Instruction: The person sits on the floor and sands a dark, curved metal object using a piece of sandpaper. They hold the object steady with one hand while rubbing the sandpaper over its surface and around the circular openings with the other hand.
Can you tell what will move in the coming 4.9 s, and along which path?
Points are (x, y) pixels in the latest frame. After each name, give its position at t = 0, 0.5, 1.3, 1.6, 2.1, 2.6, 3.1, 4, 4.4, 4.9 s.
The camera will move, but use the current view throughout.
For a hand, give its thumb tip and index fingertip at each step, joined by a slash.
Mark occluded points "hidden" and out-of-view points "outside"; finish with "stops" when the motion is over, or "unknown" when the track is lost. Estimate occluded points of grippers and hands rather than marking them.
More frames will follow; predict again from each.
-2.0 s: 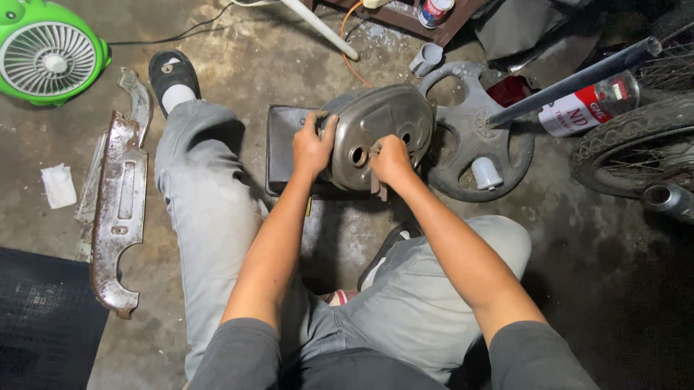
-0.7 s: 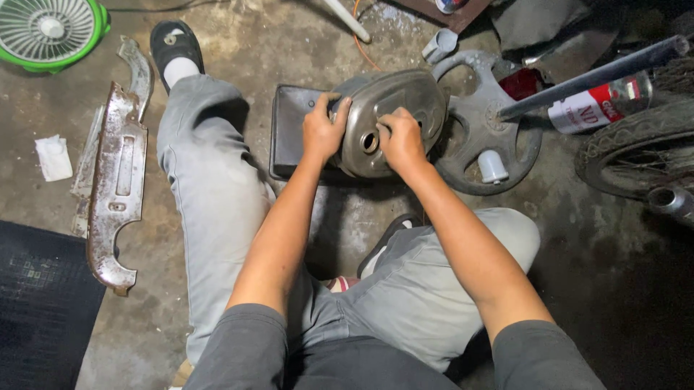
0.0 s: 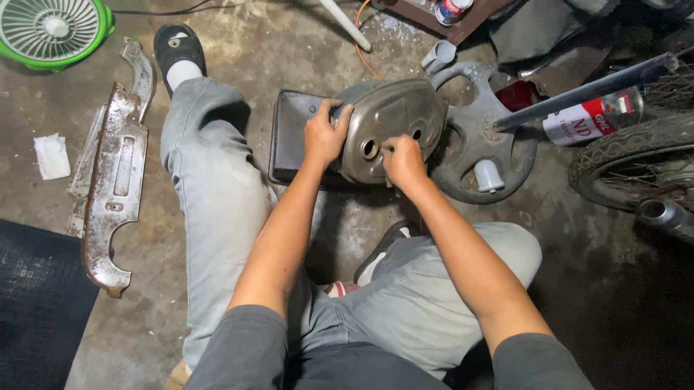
folded brown sandpaper: (387, 155) (386, 151) (383, 135) (382, 155) (385, 178) (382, 141) (384, 137) (384, 174) (378, 138) (380, 135)
right hand: (384, 153)/(384, 149) (386, 151)/(385, 152) (379, 135)/(381, 135) (383, 155)/(381, 153) (383, 156)/(386, 163) (380, 137)/(380, 138) (381, 136)/(381, 137) (386, 153)/(389, 150) (381, 132)/(378, 135) (379, 131)/(377, 132)

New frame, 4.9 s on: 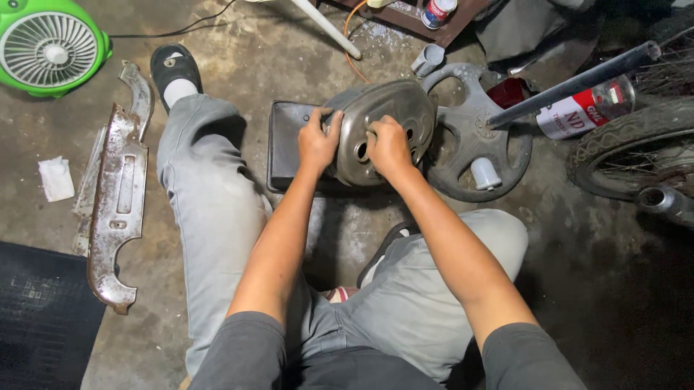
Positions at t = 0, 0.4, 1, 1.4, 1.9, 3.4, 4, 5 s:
folded brown sandpaper: (371, 136) (377, 177) (370, 138) (376, 169) (368, 139) (364, 138) (368, 139) (377, 139)
right hand: (370, 133)/(368, 134) (378, 154)/(378, 157) (371, 134)/(368, 133) (379, 144)/(378, 145) (367, 133)/(366, 132) (365, 132)/(362, 132) (368, 137)/(366, 134) (375, 137)/(377, 133)

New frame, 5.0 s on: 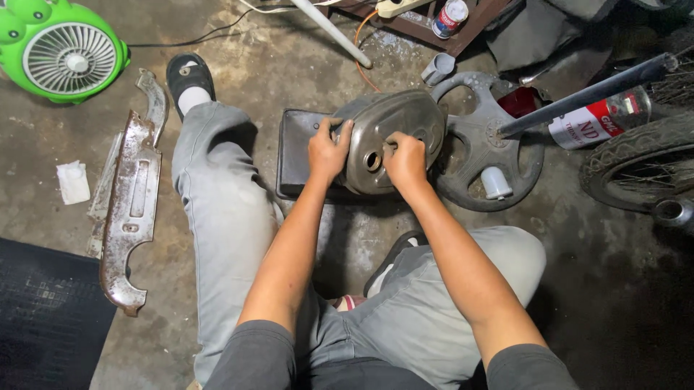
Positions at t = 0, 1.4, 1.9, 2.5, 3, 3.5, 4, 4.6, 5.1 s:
folded brown sandpaper: (389, 148) (392, 152) (385, 144) (390, 149) (386, 145) (388, 192) (392, 192) (395, 188) (392, 137)
right hand: (387, 147)/(389, 143) (392, 150)/(392, 149) (384, 142)/(384, 144) (391, 147)/(389, 151) (386, 143)/(387, 150) (388, 171)/(396, 167) (391, 171)/(400, 164) (394, 166)/(403, 163) (385, 141)/(396, 142)

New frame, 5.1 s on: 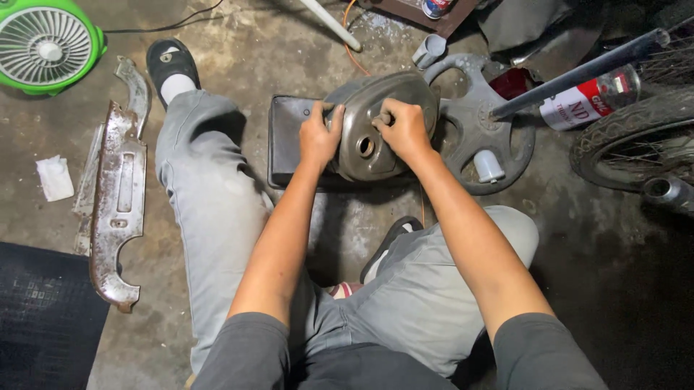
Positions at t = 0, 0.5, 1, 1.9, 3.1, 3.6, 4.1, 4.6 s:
folded brown sandpaper: (384, 120) (386, 179) (384, 179) (377, 181) (376, 171) (383, 165) (381, 162) (388, 159)
right hand: (377, 125)/(388, 125) (375, 158)/(385, 145) (376, 158)/(388, 149) (369, 162)/(381, 157) (371, 145)/(385, 145) (373, 140)/(388, 138) (373, 140)/(386, 139) (378, 142)/(390, 137)

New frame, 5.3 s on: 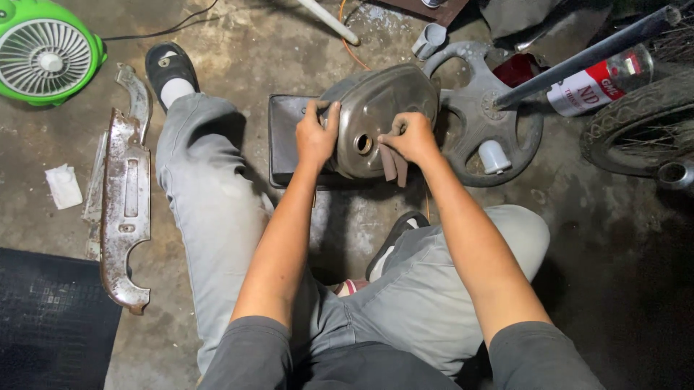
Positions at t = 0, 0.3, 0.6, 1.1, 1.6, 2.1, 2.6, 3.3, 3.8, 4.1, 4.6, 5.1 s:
dark curved metal tank with round openings: (380, 120) (382, 120) (381, 118) (380, 121) (379, 120) (377, 119) (375, 118) (372, 118) (390, 134) (390, 134) (390, 134) (377, 123)
folded brown sandpaper: (393, 159) (382, 118) (393, 146) (384, 117) (382, 116) (374, 113) (388, 142) (382, 167) (418, 160) (434, 153) (432, 139) (392, 148)
left hand: (337, 105)/(329, 107) (338, 106)/(328, 107) (338, 105)/(328, 106) (337, 107)/(328, 108) (337, 106)/(328, 107) (334, 106)/(326, 107) (333, 106)/(324, 106) (334, 106)/(307, 100) (416, 175)/(405, 149) (416, 161)/(410, 132) (310, 138)/(295, 119) (331, 166)/(315, 134)
right hand: (383, 140)/(396, 138) (375, 122)/(386, 124) (384, 130)/(395, 130) (377, 123)/(385, 125) (375, 121)/(384, 123) (372, 116)/(378, 119) (375, 129)/(392, 126) (378, 142)/(384, 140) (413, 132)/(414, 128) (437, 144)/(423, 135) (426, 137)/(420, 130) (384, 148)/(383, 137)

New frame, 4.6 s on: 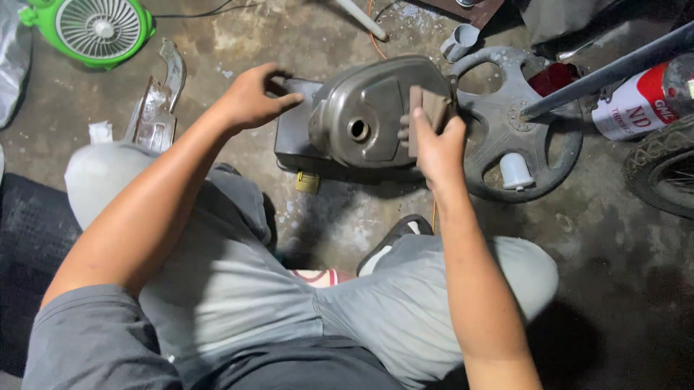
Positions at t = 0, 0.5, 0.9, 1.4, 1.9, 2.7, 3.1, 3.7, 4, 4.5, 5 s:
folded brown sandpaper: (427, 117) (391, 129) (384, 135) (378, 124) (388, 125) (383, 116) (392, 118) (386, 114) (395, 107) (379, 114) (391, 108)
left hand: (296, 99)/(288, 79) (322, 136)/(315, 104) (313, 123)/(324, 98) (315, 122)/(328, 100) stops
right hand: (419, 113)/(417, 107) (383, 128)/(383, 116) (388, 143)/(376, 121) (379, 129)/(366, 112) (381, 125)/(374, 117) (376, 117)/(369, 113) (387, 122)/(380, 117) (371, 126)/(364, 121) (365, 128)/(361, 126) (345, 148)/(344, 148) (358, 134)/(358, 133)

